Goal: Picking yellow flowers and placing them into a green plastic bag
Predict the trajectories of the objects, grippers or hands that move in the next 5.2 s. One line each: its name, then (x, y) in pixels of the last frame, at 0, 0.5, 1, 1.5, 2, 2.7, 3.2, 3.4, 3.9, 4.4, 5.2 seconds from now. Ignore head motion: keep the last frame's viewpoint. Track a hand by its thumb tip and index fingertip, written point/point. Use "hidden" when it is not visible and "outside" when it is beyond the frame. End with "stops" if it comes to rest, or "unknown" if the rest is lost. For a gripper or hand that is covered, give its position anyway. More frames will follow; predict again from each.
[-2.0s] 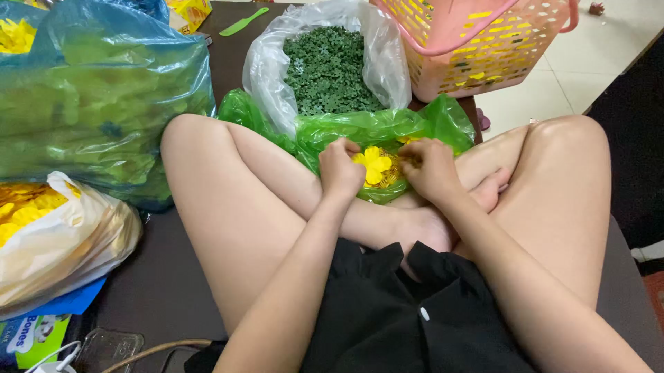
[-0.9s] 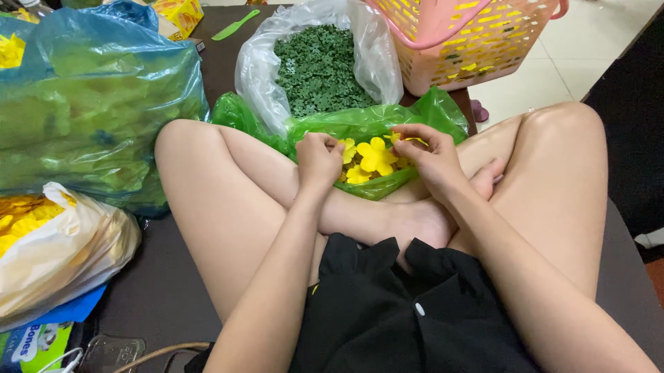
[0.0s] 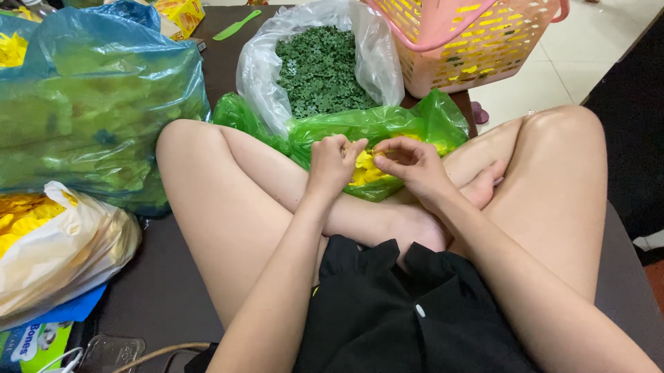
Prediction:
small yellow flower piece: hidden hidden hidden (390, 138) (374, 153) (379, 152) (381, 152) (386, 153) (430, 129) (428, 128) (423, 127)
yellow five-petal flower layer: (366, 167) (366, 167) (366, 167) (366, 167) (366, 167) (366, 167) (366, 167) (366, 167) (366, 167) (388, 161) (367, 148)
left hand: (364, 140)/(348, 154) (370, 145)/(356, 167) (360, 134)/(348, 161) (368, 150)/(360, 125) (369, 142)/(370, 145) (372, 143)/(378, 146) (375, 148)/(382, 149) (377, 148)/(385, 148) (339, 139)/(336, 134) (382, 162)/(367, 149) (380, 153)/(366, 146)
right hand: (379, 161)/(376, 151) (377, 168)/(375, 162) (385, 158)/(383, 150) (418, 133)/(408, 134) (398, 147)/(393, 145) (389, 148)/(386, 148) (386, 150)/(384, 150) (390, 149)/(394, 138) (442, 123)/(436, 125) (432, 126)/(428, 122) (422, 131)/(421, 123)

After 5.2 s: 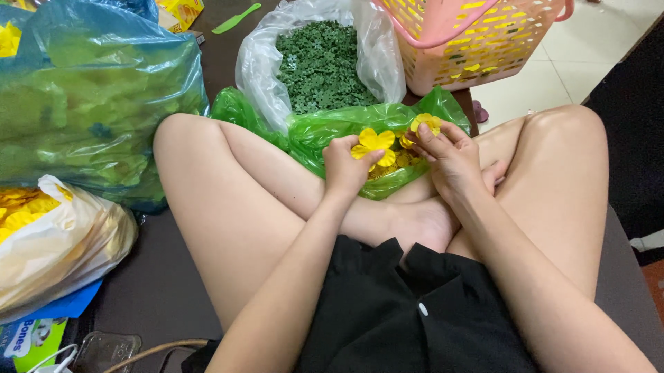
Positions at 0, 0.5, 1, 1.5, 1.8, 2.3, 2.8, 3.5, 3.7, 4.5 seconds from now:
small yellow flower piece: (426, 125) (417, 127) (392, 143) (387, 153) (387, 152) (388, 150) (391, 151) (396, 146) (393, 145) (418, 129)
yellow five-petal flower layer: (375, 146) (376, 144) (364, 137) (374, 138) (377, 144) (380, 145) (385, 144) (396, 146) (393, 146) (418, 131)
yellow five-petal flower layer: hidden (379, 164) (379, 164) hidden hidden hidden hidden hidden hidden (369, 148)
left hand: (382, 151)/(368, 144) (384, 147)/(371, 141) (359, 126)/(357, 118) (369, 131)/(377, 134) (372, 133)/(381, 132) (376, 135)/(387, 134) (378, 140)/(380, 133) (381, 145)/(382, 137) (384, 153)/(378, 130) (369, 145)/(356, 140)
right hand: (425, 129)/(425, 122) (405, 140)/(417, 119) (391, 148)/(395, 133) (380, 159)/(386, 143) (381, 157)/(388, 142) (383, 153)/(395, 142) (386, 154)/(395, 146) (393, 151)/(419, 119) (394, 152)/(393, 141) (418, 133)/(416, 125)

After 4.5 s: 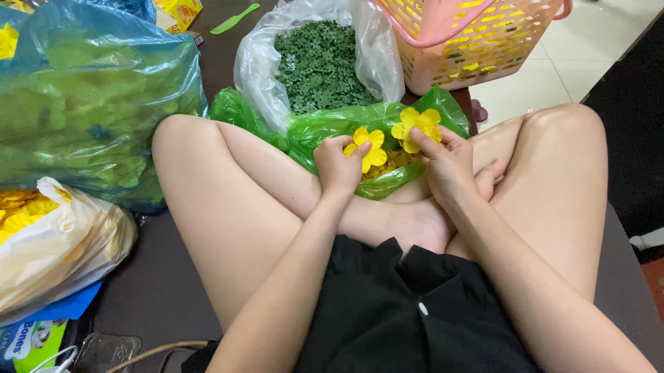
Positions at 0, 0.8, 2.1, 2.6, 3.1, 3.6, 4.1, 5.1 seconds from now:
small yellow flower piece: (417, 127) (410, 134) (389, 147) (387, 157) (389, 154) (389, 141) (388, 141) (394, 136)
yellow five-petal flower layer: (417, 130) (410, 134) (389, 147) (389, 158) (390, 154) (389, 142) (389, 142) (394, 138)
yellow five-petal flower layer: (367, 147) (372, 146) (365, 135) (379, 135) (382, 138) (383, 140) (383, 142) (391, 141)
left hand: (368, 144)/(355, 139) (364, 134)/(358, 148) (359, 136)/(354, 133) (373, 139)/(376, 138) (375, 141)/(380, 138) (369, 134)/(379, 134) (369, 134)/(379, 136) (362, 131)/(372, 137)
right hand: (417, 131)/(415, 124) (391, 155)/(404, 132) (384, 159)/(383, 137) (383, 165)/(391, 150) (384, 159)/(392, 145) (388, 148)/(394, 138) (390, 145)/(393, 141) (396, 141)/(394, 128)

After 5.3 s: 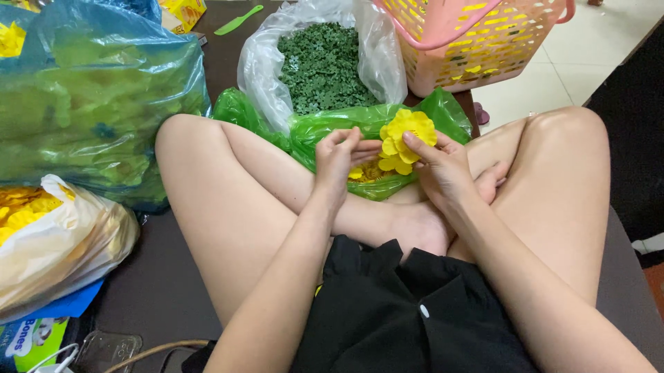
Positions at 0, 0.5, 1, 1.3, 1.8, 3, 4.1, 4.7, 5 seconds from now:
small yellow flower piece: (409, 134) (416, 136) (417, 137) (418, 138) (421, 137) (398, 146) stops
yellow five-petal flower layer: (409, 135) (416, 137) (417, 138) (418, 139) (421, 138) (398, 148) stops
yellow five-petal flower layer: (407, 137) (414, 140) (414, 140) (416, 141) (419, 141) (397, 148) stops
left hand: (356, 127)/(361, 134) (313, 92)/(306, 97) (329, 124)/(329, 120) (333, 115)/(327, 115) (333, 117)/(328, 111) (384, 154)/(389, 144) (380, 150)/(382, 144) stops
right hand: (410, 138)/(408, 126) (414, 140)/(413, 128) (414, 141)/(413, 130) (416, 141)/(413, 132) (419, 140)/(417, 131) (402, 156)/(404, 144) stops

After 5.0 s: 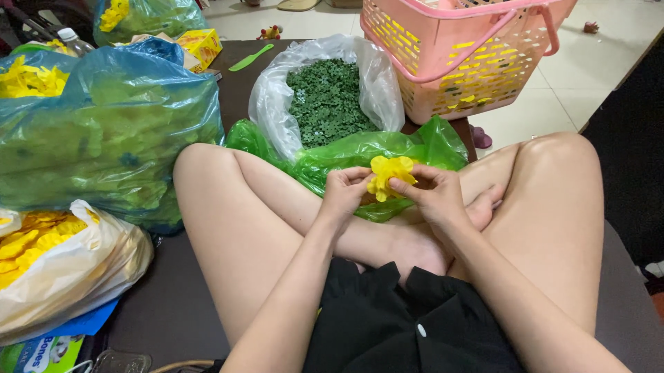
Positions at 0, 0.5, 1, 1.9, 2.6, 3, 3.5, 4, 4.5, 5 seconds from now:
small yellow flower piece: (391, 176) (389, 182) (389, 188) (389, 188) (388, 194) (388, 191) (384, 165) outside hidden hidden
yellow five-petal flower layer: (391, 176) (389, 181) (389, 187) (389, 187) (388, 193) (388, 190) (384, 165) outside hidden hidden
yellow five-petal flower layer: (390, 176) (388, 177) (389, 184) (389, 185) (388, 191) (388, 188) (383, 164) outside hidden hidden
small green plastic calyx: hidden hidden (379, 170) (385, 174) (387, 186) (384, 179) hidden hidden hidden hidden
left hand: (374, 174)/(379, 171) (369, 175)/(378, 163) (372, 172)/(382, 165) (376, 174)/(385, 169) (383, 184)/(385, 182) (375, 176)/(385, 175) (347, 151)/(361, 158) (333, 149)/(351, 157) (337, 171)/(340, 160) (324, 181)/(307, 142)
right hand: (394, 183)/(397, 175) (392, 192)/(393, 176) (405, 194)/(394, 175) (407, 195)/(398, 175) (405, 206)/(391, 191) (406, 195)/(397, 179) (392, 175)/(399, 165) outside (410, 140)/(409, 138) (370, 193)/(368, 186)

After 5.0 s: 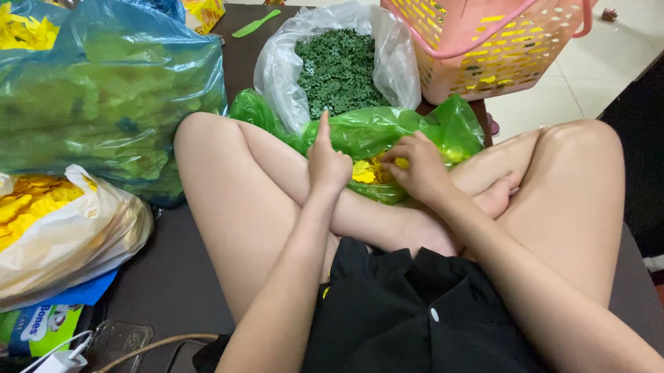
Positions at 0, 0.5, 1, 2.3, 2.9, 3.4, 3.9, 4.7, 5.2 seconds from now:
small yellow flower piece: (362, 172) (366, 166) (362, 145) (390, 152) (386, 154) (387, 153) (388, 158) (393, 159) (392, 161)
left hand: (338, 154)/(322, 111) (361, 163)/(351, 158) (362, 147)/(355, 155) (390, 155)/(382, 165) (386, 156)/(383, 153) (386, 152)/(385, 143) (384, 159)/(383, 156) (384, 154)/(392, 146) (390, 160)/(386, 138)
right hand: (388, 169)/(386, 161) (383, 167)/(384, 163) (389, 148)/(394, 144) (402, 151)/(399, 149) (395, 159)/(394, 155) (400, 154)/(398, 153) (393, 163)/(395, 162) (406, 152)/(408, 154) (400, 160)/(402, 154)

